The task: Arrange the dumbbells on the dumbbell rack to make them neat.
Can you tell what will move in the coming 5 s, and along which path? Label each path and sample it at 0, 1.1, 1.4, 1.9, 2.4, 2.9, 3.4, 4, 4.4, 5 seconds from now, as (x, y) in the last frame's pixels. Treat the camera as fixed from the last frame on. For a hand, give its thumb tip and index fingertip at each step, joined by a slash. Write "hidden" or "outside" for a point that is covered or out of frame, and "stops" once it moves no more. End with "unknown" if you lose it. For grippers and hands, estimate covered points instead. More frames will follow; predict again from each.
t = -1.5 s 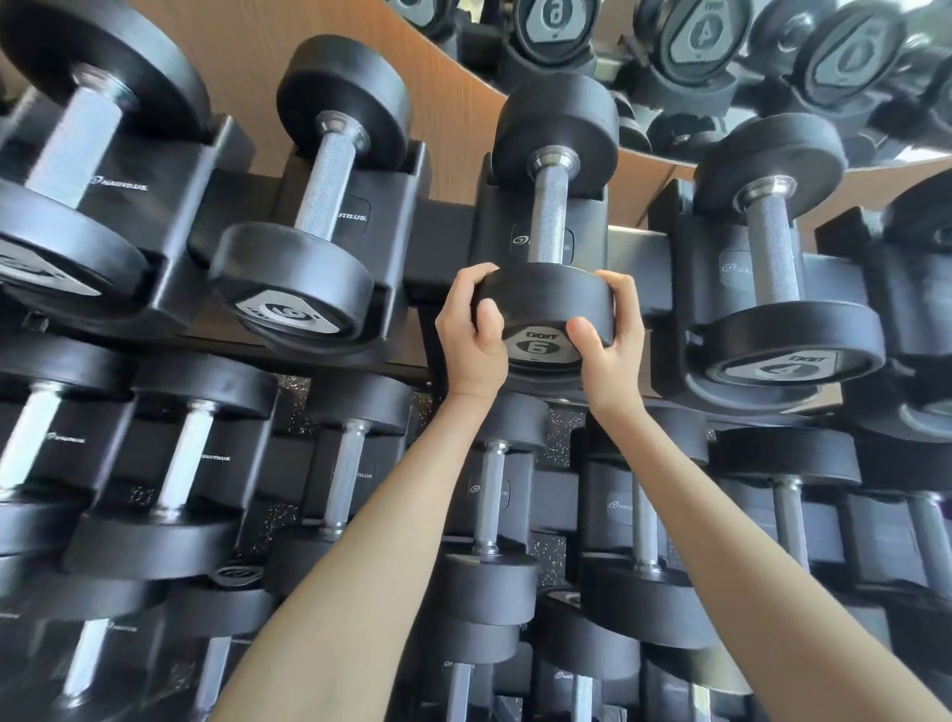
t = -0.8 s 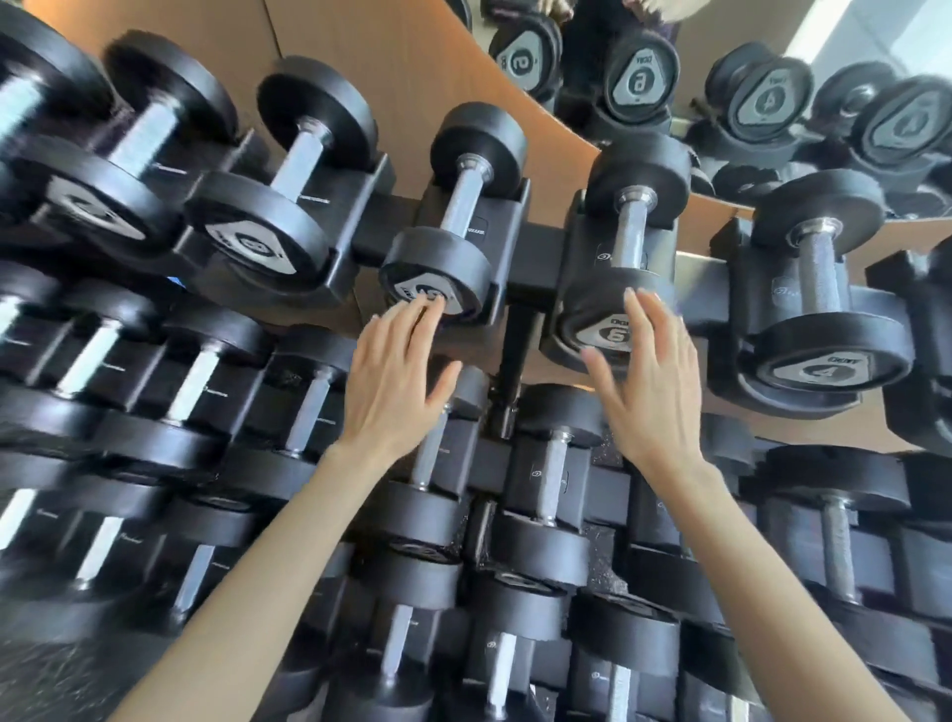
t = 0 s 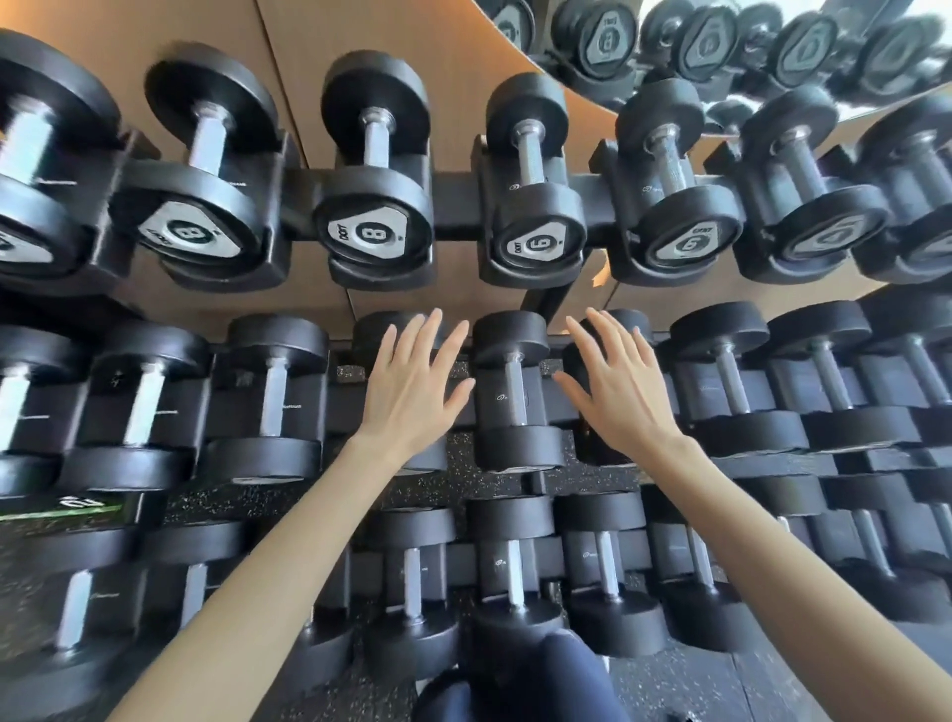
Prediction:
left hand: (465, 376)/(453, 331) (503, 234)/(491, 208) (509, 233)/(502, 211) (558, 204)/(533, 185) (512, 221)/(498, 205) (550, 214)/(535, 183) (521, 194)/(528, 195) (501, 190)/(513, 193) (499, 196)/(516, 187) (507, 198)/(523, 193)
right hand: (559, 368)/(577, 323) (516, 218)/(518, 190) (530, 210)/(536, 188) (584, 194)/(572, 190) (513, 223)/(526, 194) (557, 200)/(564, 195) (565, 194)/(564, 195) (553, 197)/(546, 203) (550, 199)/(551, 200) (559, 192)/(553, 200)

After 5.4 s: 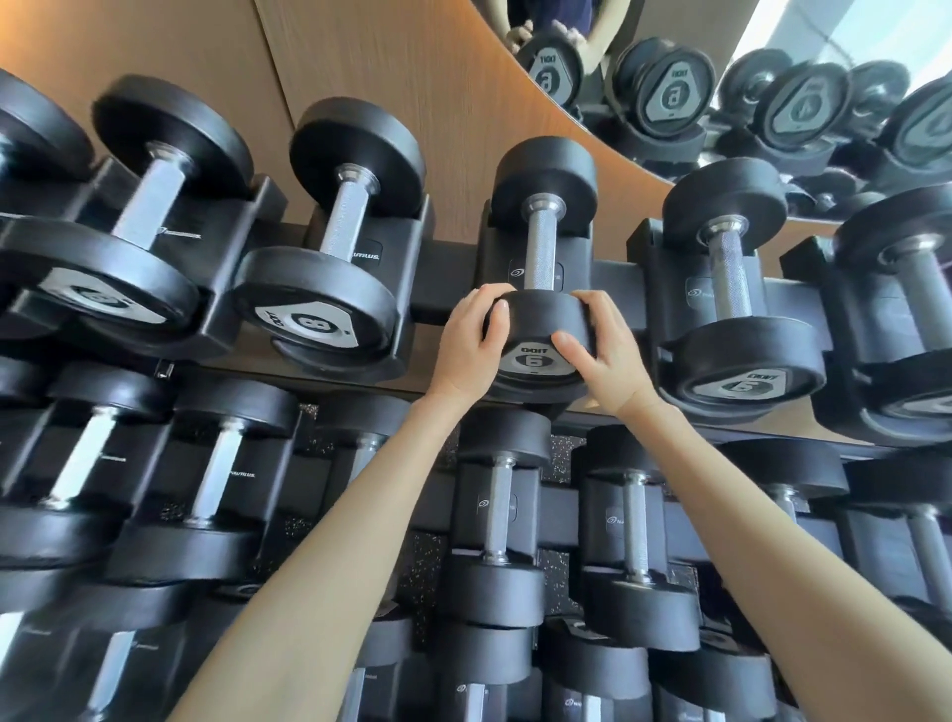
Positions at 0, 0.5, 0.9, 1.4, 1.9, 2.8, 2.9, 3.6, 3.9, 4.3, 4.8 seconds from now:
left hand: (499, 302)/(511, 295) (350, 416)/(356, 361) (201, 436)/(214, 369) (248, 306)/(259, 266) (281, 307)/(279, 286) (251, 285)/(258, 259) (256, 283)/(270, 269) (284, 285)/(286, 274) (296, 284)/(296, 273) (286, 275)/(290, 266) (256, 270)/(266, 269)
right hand: (553, 326)/(560, 303) (462, 378)/(478, 311) (347, 452)/(366, 381) (264, 297)/(287, 238) (248, 280)/(290, 258) (292, 276)/(316, 266) (258, 277)/(288, 256) (290, 274)/(319, 252) (315, 265)/(350, 258) (330, 261)/(363, 265) (317, 273)/(347, 270)

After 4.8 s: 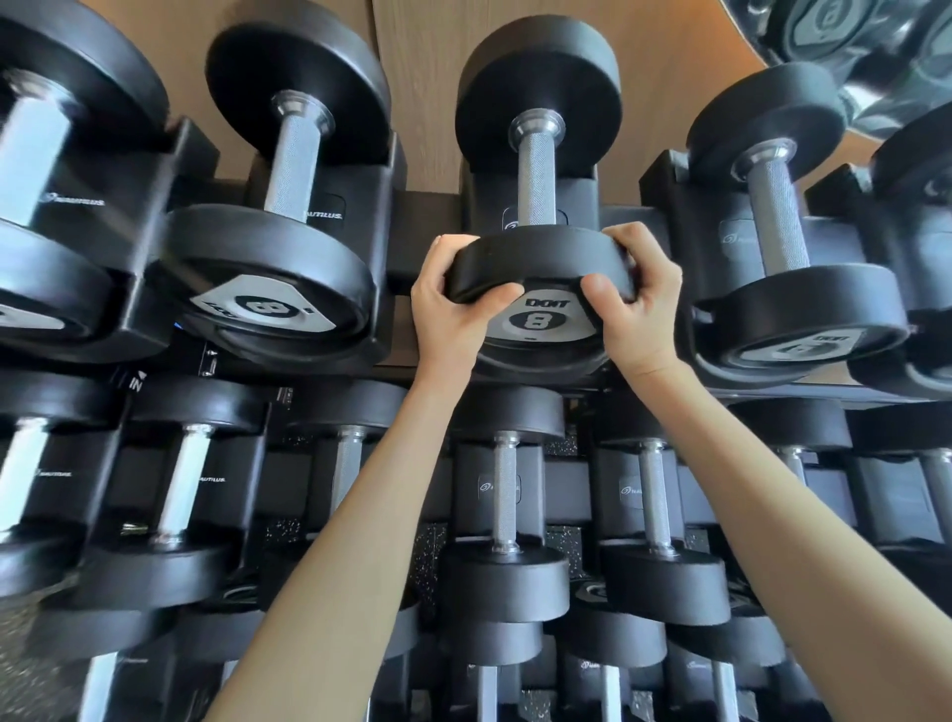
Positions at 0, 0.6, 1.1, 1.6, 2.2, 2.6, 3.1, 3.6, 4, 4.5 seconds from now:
left hand: (526, 264)/(491, 258) (528, 291)/(496, 258) (301, 446)/(268, 356) (162, 492)/(144, 402) (130, 289)/(146, 231) (197, 284)/(214, 247) (167, 247)/(214, 225) (195, 261)/(212, 228) (188, 276)/(223, 258) (161, 248)/(219, 242)
right hand: (583, 262)/(585, 253) (595, 271)/(599, 249) (445, 397)/(464, 298) (321, 507)/(316, 410) (187, 287)/(200, 196) (176, 250)/(236, 213) (204, 229)/(288, 219) (277, 240)/(316, 249) (157, 258)/(224, 221) (208, 237)/(292, 224)

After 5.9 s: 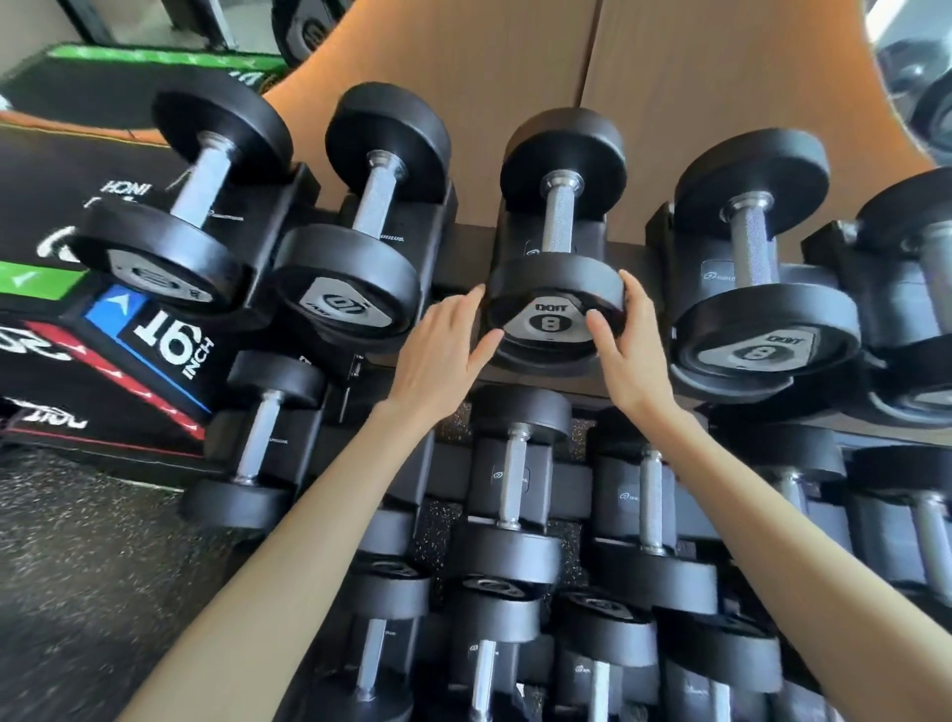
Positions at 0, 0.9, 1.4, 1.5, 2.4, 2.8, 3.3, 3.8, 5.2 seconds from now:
left hand: (498, 327)/(476, 283) (233, 405)/(239, 348) (257, 287)/(263, 252) (278, 287)/(286, 251) (273, 254)/(312, 252) (336, 249)/(328, 234) (304, 276)/(313, 255) (310, 262)/(312, 245) (310, 274)/(317, 258)
right hand: (588, 311)/(618, 274) (347, 439)/(366, 374) (302, 275)/(331, 222) (290, 269)/(323, 219) (306, 262)/(351, 228) (372, 246)/(407, 239) (282, 259)/(332, 232) (291, 260)/(333, 228) (309, 253)/(354, 235)

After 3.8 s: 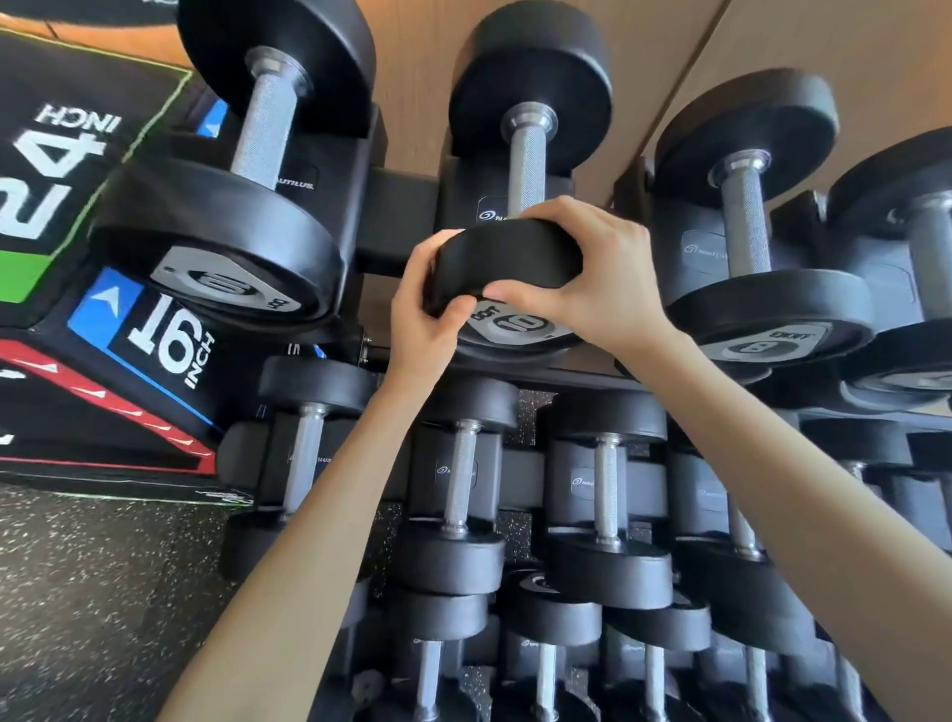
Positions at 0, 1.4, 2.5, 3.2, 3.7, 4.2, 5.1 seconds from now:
black dumbbell marked 10: (260, 143) (260, 143) (260, 143) (260, 143) (260, 143) (260, 143) (253, 119)
left hand: (481, 270)/(461, 239) (471, 284)/(471, 259) (470, 308)/(425, 256) outside outside (38, 552)/(73, 429) (234, 239)/(232, 172)
right hand: (485, 274)/(520, 223) (515, 265)/(548, 235) (529, 301)/(573, 213) outside outside (257, 511)/(282, 407) (279, 253)/(338, 222)

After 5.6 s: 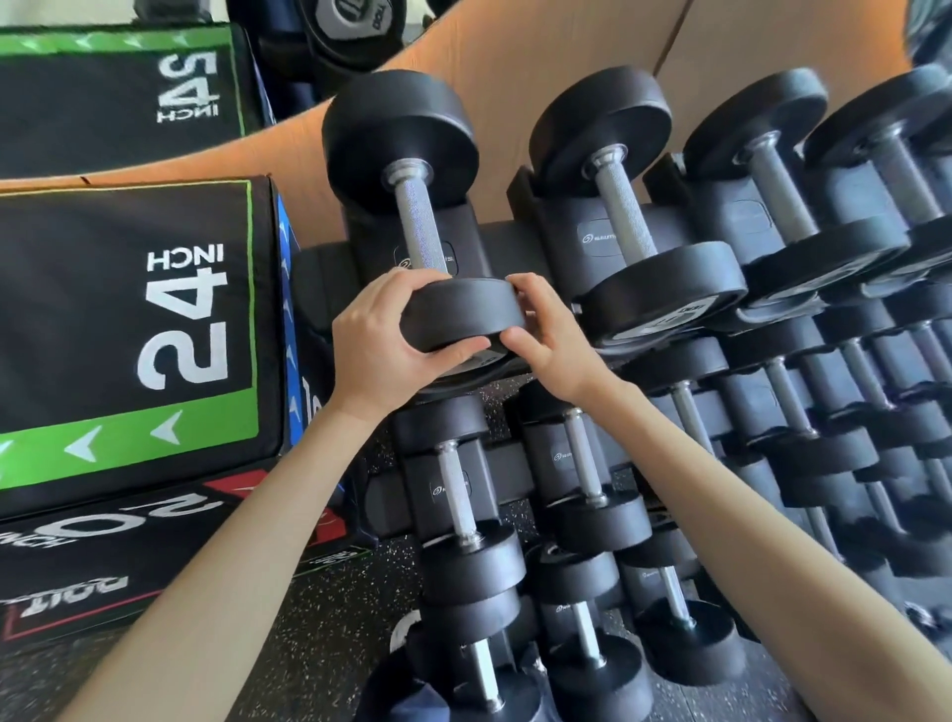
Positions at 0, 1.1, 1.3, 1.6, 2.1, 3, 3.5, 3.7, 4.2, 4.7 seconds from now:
left hand: (485, 324)/(439, 281) (512, 329)/(475, 273) (490, 325)/(445, 278) (448, 317)/(406, 290) (405, 342)/(390, 311) (426, 318)/(394, 294) (437, 330)/(408, 310) (451, 322)/(420, 299) (443, 323)/(421, 289) (443, 327)/(425, 283)
right hand: (488, 323)/(493, 291) (516, 317)/(491, 303) (500, 315)/(491, 299) (475, 307)/(477, 288) (446, 325)/(455, 280) (461, 332)/(469, 289) (468, 316)/(482, 281) (480, 305)/(488, 280) (481, 310)/(488, 287) (494, 329)/(511, 279)

